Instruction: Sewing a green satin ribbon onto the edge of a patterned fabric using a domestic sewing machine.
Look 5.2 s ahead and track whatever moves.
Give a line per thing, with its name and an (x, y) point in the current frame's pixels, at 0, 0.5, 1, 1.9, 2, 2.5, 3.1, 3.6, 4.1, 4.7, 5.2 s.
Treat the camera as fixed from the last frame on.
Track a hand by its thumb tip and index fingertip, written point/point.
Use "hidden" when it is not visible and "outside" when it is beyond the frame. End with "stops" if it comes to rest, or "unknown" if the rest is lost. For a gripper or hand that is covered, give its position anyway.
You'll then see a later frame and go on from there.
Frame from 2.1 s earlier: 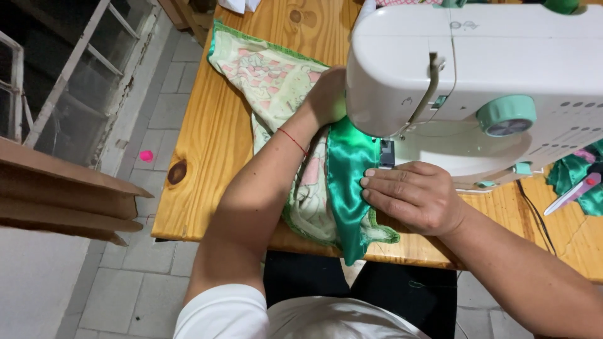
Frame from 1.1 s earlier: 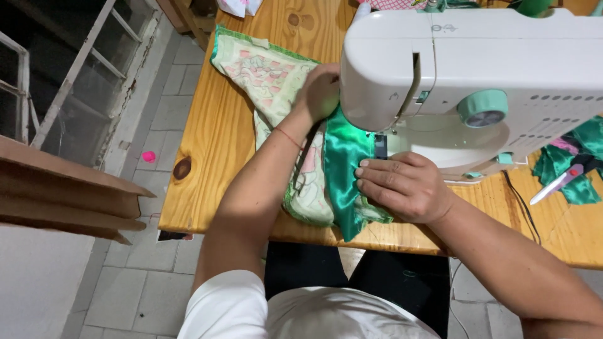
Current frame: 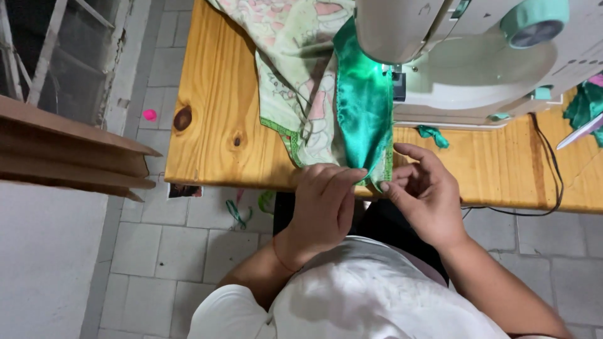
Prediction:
pale green patterned fabric: (294, 61) (295, 69) (297, 69) (296, 69) (297, 68) (296, 70) (294, 70) (293, 53) (293, 44) (298, 42) (288, 44)
left hand: (349, 189)/(367, 169) (365, 189)/(377, 172) (358, 186)/(370, 176) (370, 188)/(379, 182) (370, 189)/(379, 182) (366, 193)/(379, 184) (371, 190)/(372, 185) (373, 191)/(369, 185) (374, 184)/(374, 181) (363, 195)/(375, 187) (360, 190)/(372, 178)
right hand: (384, 185)/(396, 151) (381, 185)/(384, 171) (380, 193)/(387, 165) (379, 197)/(391, 161) (381, 195)/(390, 162) (379, 199)/(389, 163) (380, 194)/(394, 169) (377, 195)/(379, 191) (384, 191)/(379, 195) (387, 201)/(381, 194) (385, 195)/(376, 190)

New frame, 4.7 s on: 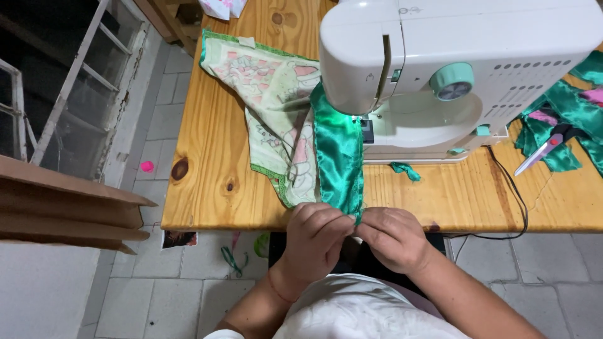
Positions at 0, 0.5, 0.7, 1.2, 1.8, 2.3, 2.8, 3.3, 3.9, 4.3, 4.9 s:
green satin ribbon: (338, 151) (334, 149) (330, 151) (325, 151) (324, 151) (327, 150) (329, 151) (335, 156) (334, 153) (339, 167) (339, 159)
pale green patterned fabric: (276, 105) (268, 108) (266, 118) (262, 122) (261, 123) (263, 122) (266, 121) (272, 117) (272, 108) (271, 101) (266, 92)
left hand: (342, 231)/(353, 222) (339, 226)/(348, 214) (332, 216)/(340, 208) (332, 219)/(335, 215) (327, 212)/(331, 210) (336, 221)/(336, 219) (339, 226)/(341, 215) (315, 206)/(321, 197) (306, 192)/(326, 183) (350, 157)/(350, 131) (332, 103)/(330, 103)
right hand: (364, 235)/(359, 229) (361, 229)/(354, 225) (353, 219)/(355, 224) (350, 212)/(351, 223) (346, 208)/(348, 219) (347, 213)/(354, 207) (350, 210)/(349, 219) (361, 217)/(357, 225) (351, 214)/(346, 218) (359, 216)/(352, 220) (360, 213)/(354, 216)

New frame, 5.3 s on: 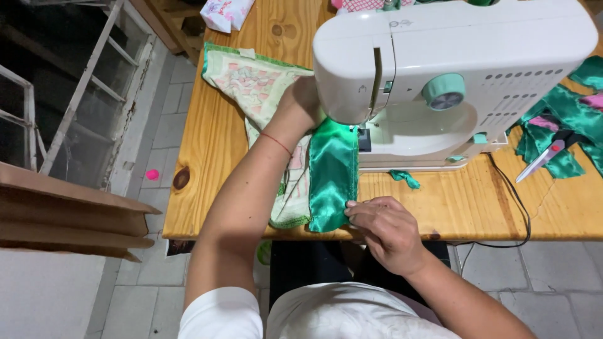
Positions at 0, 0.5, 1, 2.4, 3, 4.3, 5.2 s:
green satin ribbon: (334, 168) (333, 169) (334, 168) (330, 164) (326, 161) (322, 151) (326, 156)
pale green patterned fabric: (262, 100) (265, 102) (265, 101) (260, 103) (250, 97) (266, 88) (264, 103)
left hand: (321, 81)/(326, 90) (333, 89)/(336, 97) (333, 94)/(335, 100) (335, 87)/(333, 92) (328, 90)/(324, 104) (271, 116)/(291, 99) (328, 173)/(347, 138)
right hand: (353, 223)/(348, 222) (353, 223)/(348, 223) (354, 219)/(349, 221) (348, 211)/(344, 214) (350, 213)/(345, 210) (335, 197)/(339, 208) (339, 208)/(340, 202)

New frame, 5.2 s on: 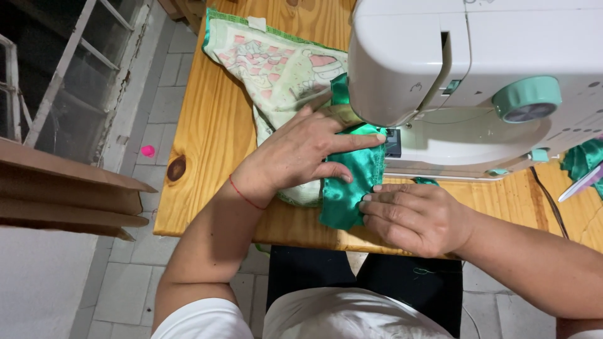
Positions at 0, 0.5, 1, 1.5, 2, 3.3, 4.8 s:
pale green patterned fabric: (285, 90) (285, 89) (279, 82) (284, 74) stops
right hand: (368, 226)/(369, 219) (374, 223)/(370, 215) (381, 226)/(371, 214) (384, 220)/(371, 209) (380, 219)/(369, 208) (373, 207)/(377, 202) (377, 204)/(374, 197)

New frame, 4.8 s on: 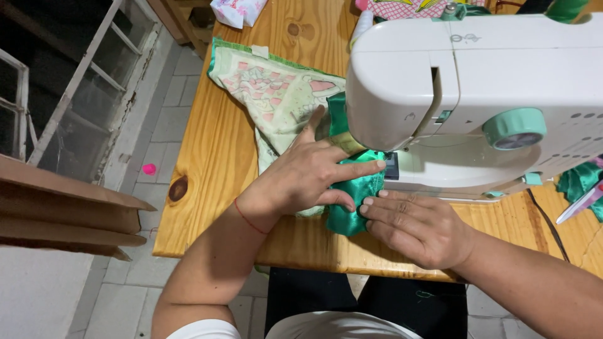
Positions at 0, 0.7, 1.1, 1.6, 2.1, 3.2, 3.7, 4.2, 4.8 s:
green satin ribbon: (356, 179) (355, 174) (355, 173) (354, 162) (353, 159) (356, 148) (353, 150) (353, 154) (352, 149)
left hand: (354, 206)/(381, 165) (353, 198)/(380, 159) (352, 195)/(378, 157) (356, 205)/(382, 164) (356, 201)/(380, 161) (363, 257)/(373, 184) (373, 197)/(372, 196) (370, 200)/(372, 200) (368, 201)/(379, 196)
right hand: (373, 231)/(371, 224) (372, 227)/(374, 221) (373, 224)/(373, 216) (374, 222)/(373, 214) (375, 219)/(374, 212) (384, 212)/(381, 206) (393, 209)/(388, 202) (387, 205)/(390, 204) (385, 201)/(390, 198)

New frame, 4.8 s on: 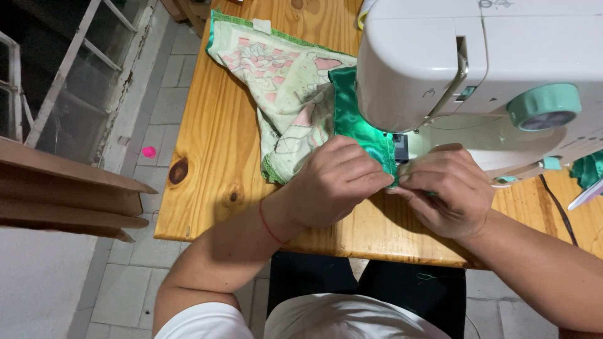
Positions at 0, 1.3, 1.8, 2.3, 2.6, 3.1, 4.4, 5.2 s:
green satin ribbon: (361, 130) (360, 125) (360, 125) (358, 121) (354, 120) (353, 119) (351, 115) (359, 143)
pale green patterned fabric: (286, 87) (287, 85) (287, 86) (285, 86) (286, 83) (285, 84) (282, 84) (271, 79)
left hand: (379, 185)/(389, 180) (374, 151)/(386, 150) (371, 146)/(386, 149) (377, 146)/(384, 147) (384, 148)/(384, 144) (374, 144)/(386, 144) (371, 143)/(377, 138) (357, 94)/(361, 88)
right hand: (394, 185)/(399, 183) (384, 190)/(389, 192) (385, 187)/(390, 190) (385, 186)/(390, 188) (382, 184)/(388, 182) (382, 184)/(388, 181) (383, 177)/(387, 174) (387, 190)/(389, 181)

